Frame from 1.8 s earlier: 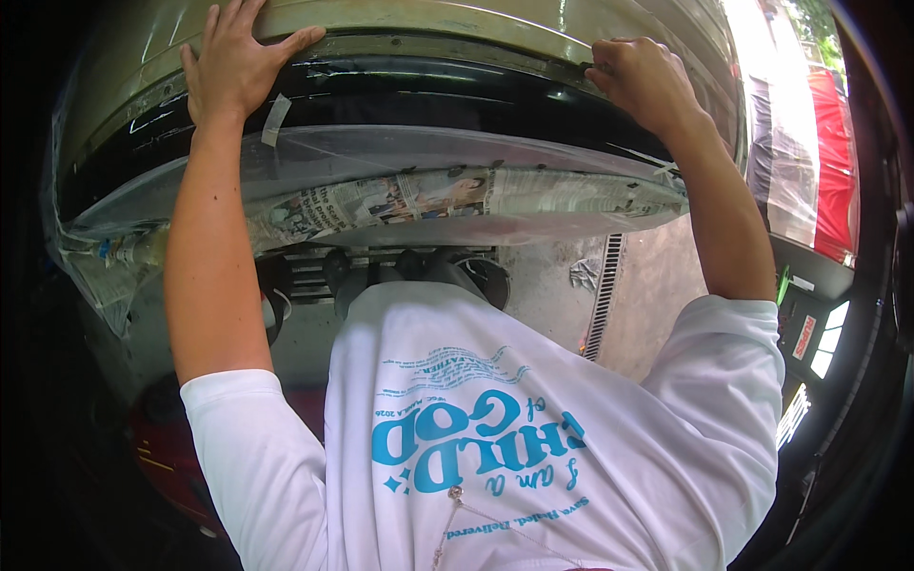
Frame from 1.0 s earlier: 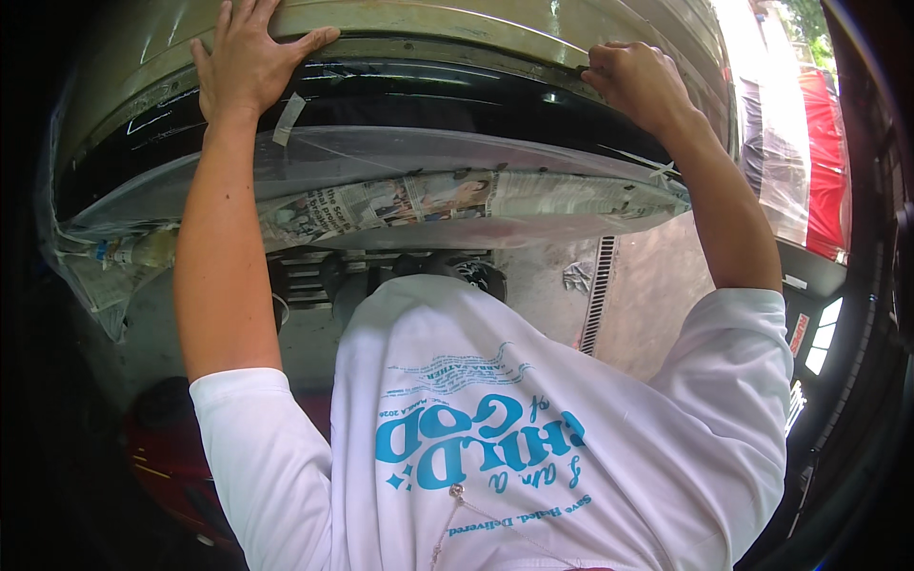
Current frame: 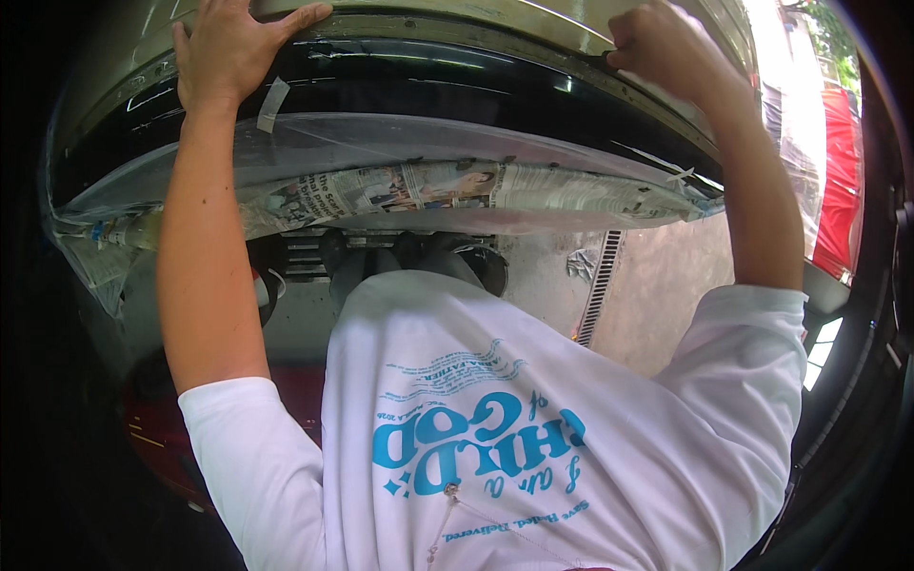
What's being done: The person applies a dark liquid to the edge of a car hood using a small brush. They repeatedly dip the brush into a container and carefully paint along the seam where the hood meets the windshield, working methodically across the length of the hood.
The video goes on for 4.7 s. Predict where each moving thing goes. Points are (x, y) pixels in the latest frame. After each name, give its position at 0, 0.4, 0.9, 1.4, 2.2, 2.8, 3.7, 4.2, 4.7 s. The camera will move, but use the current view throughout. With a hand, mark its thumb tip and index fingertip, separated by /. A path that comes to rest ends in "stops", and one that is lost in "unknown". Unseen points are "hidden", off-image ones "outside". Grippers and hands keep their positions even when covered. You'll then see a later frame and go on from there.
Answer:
right hand: (619, 63)/(638, 55) (644, 60)/(649, 48) (642, 95)/(632, 81) (631, 69)/(644, 60) (628, 57)/(630, 46) (627, 79)/(633, 68) (620, 56)/(631, 47) (617, 74)/(631, 71) (620, 53)/(635, 50)

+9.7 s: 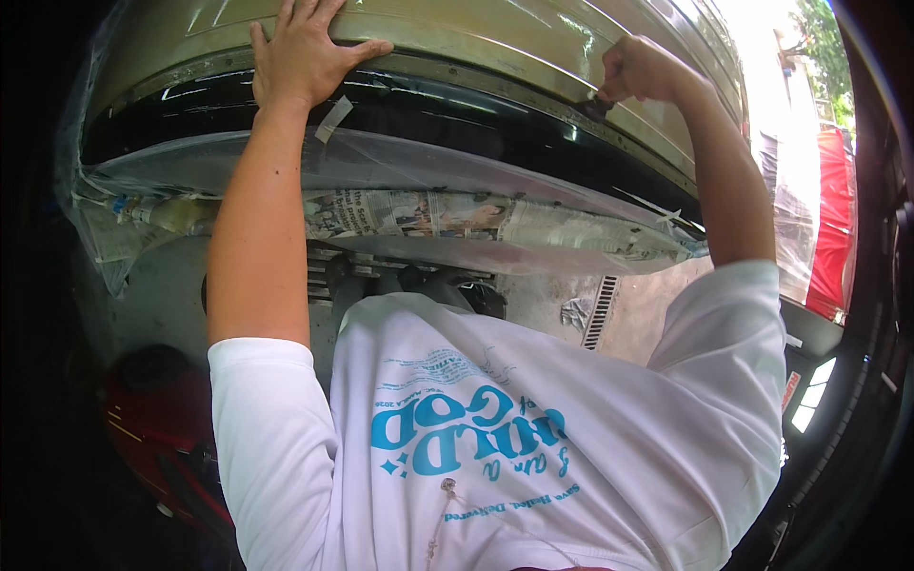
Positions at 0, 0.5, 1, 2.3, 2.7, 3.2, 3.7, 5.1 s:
metal scraper with wooden handle: (598, 104) (600, 107) (597, 109) (541, 293) (497, 291) (433, 304) (417, 291) (478, 300)
right hand: (605, 92)/(622, 87) (602, 92)/(623, 88) (599, 92)/(617, 89) (550, 306)/(548, 291) (505, 312)/(504, 295) (444, 327)/(446, 313) (421, 314)/(426, 299) (471, 322)/(483, 293)

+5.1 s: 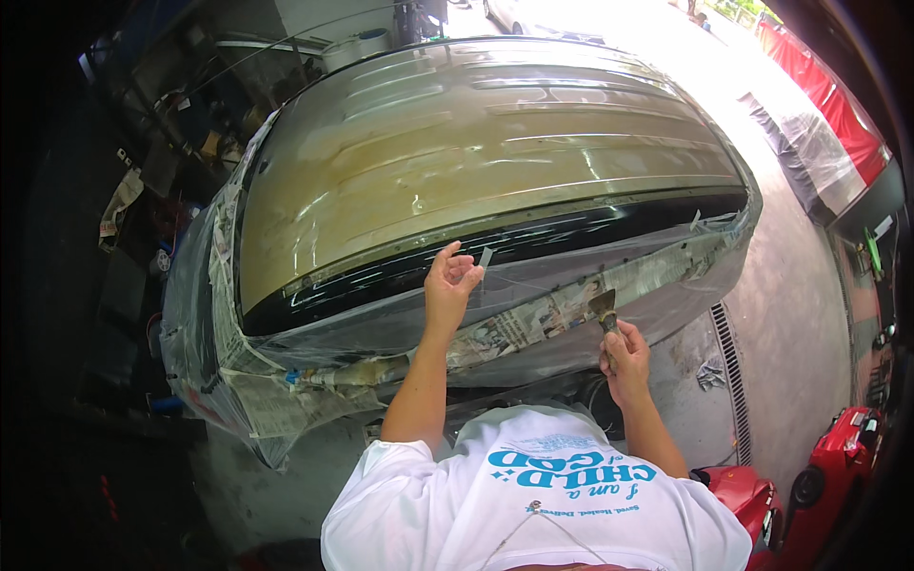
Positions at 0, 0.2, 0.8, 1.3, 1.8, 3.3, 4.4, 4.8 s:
metal scraper with wooden handle: (608, 323) (609, 336) (661, 314) (664, 275) (647, 257) (635, 244) (393, 227) (393, 227)
left hand: (478, 268)/(460, 242) (468, 233)/(445, 210) (463, 222)/(448, 212) (451, 217)/(445, 225) (452, 214)/(448, 223) (456, 224)/(451, 222) (344, 268)/(332, 262) (344, 266)/(334, 261)
right hand: (611, 335)/(610, 321) (615, 343)/(613, 332) (662, 322)/(657, 315) (670, 268)/(665, 268) (652, 260)/(648, 262) (640, 248)/(635, 250) (386, 237)/(395, 222) (373, 235)/(384, 220)

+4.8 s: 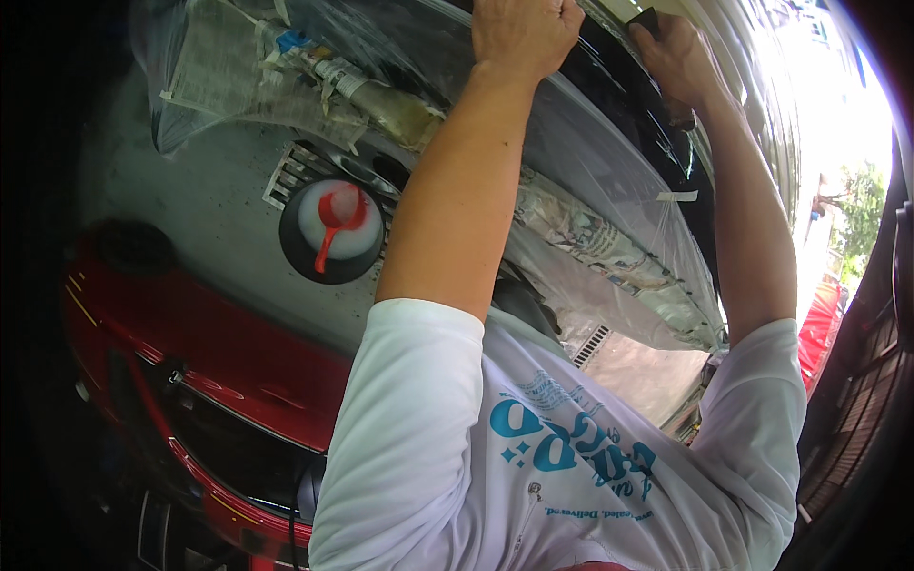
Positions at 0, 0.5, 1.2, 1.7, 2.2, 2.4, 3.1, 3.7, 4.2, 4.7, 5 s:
metal scraper with wooden handle: (657, 50) (673, 72) (659, 65) (667, 66) (670, 75) (673, 74) (677, 79) (671, 70) (673, 83) stops
left hand: (576, 0)/outside outside (587, 2)/outside (589, 1)/outside (594, 6)/outside (596, 6)/outside (593, 6)/outside (589, 5)/outside (593, 4)/outside (600, 5)/outside (600, 6)/outside
right hand: (636, 25)/(651, 29) (651, 43)/(667, 56) (640, 36)/(657, 50) (647, 39)/(661, 49) (650, 46)/(665, 58) (648, 39)/(664, 52) (648, 44)/(655, 51) (642, 40)/(655, 43) (645, 37)/(660, 52) stops

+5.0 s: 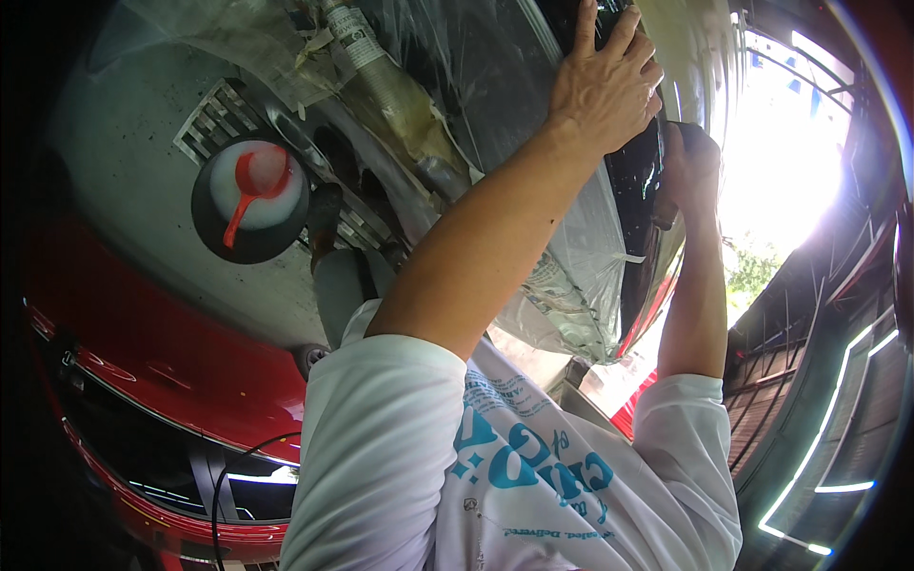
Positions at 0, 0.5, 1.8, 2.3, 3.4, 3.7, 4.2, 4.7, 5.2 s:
metal scraper with wooden handle: (671, 174) (670, 172) (670, 186) (667, 185) (669, 198) (668, 182) (686, 288) (605, 361) (574, 371)
right hand: (669, 127)/(669, 141) (669, 122)/(670, 136) (670, 131)/(674, 145) (670, 131)/(672, 147) (673, 140)/(673, 155) (669, 123)/(671, 140) (705, 242)/(693, 250) (630, 332)/(618, 342) (598, 348)/(587, 356)

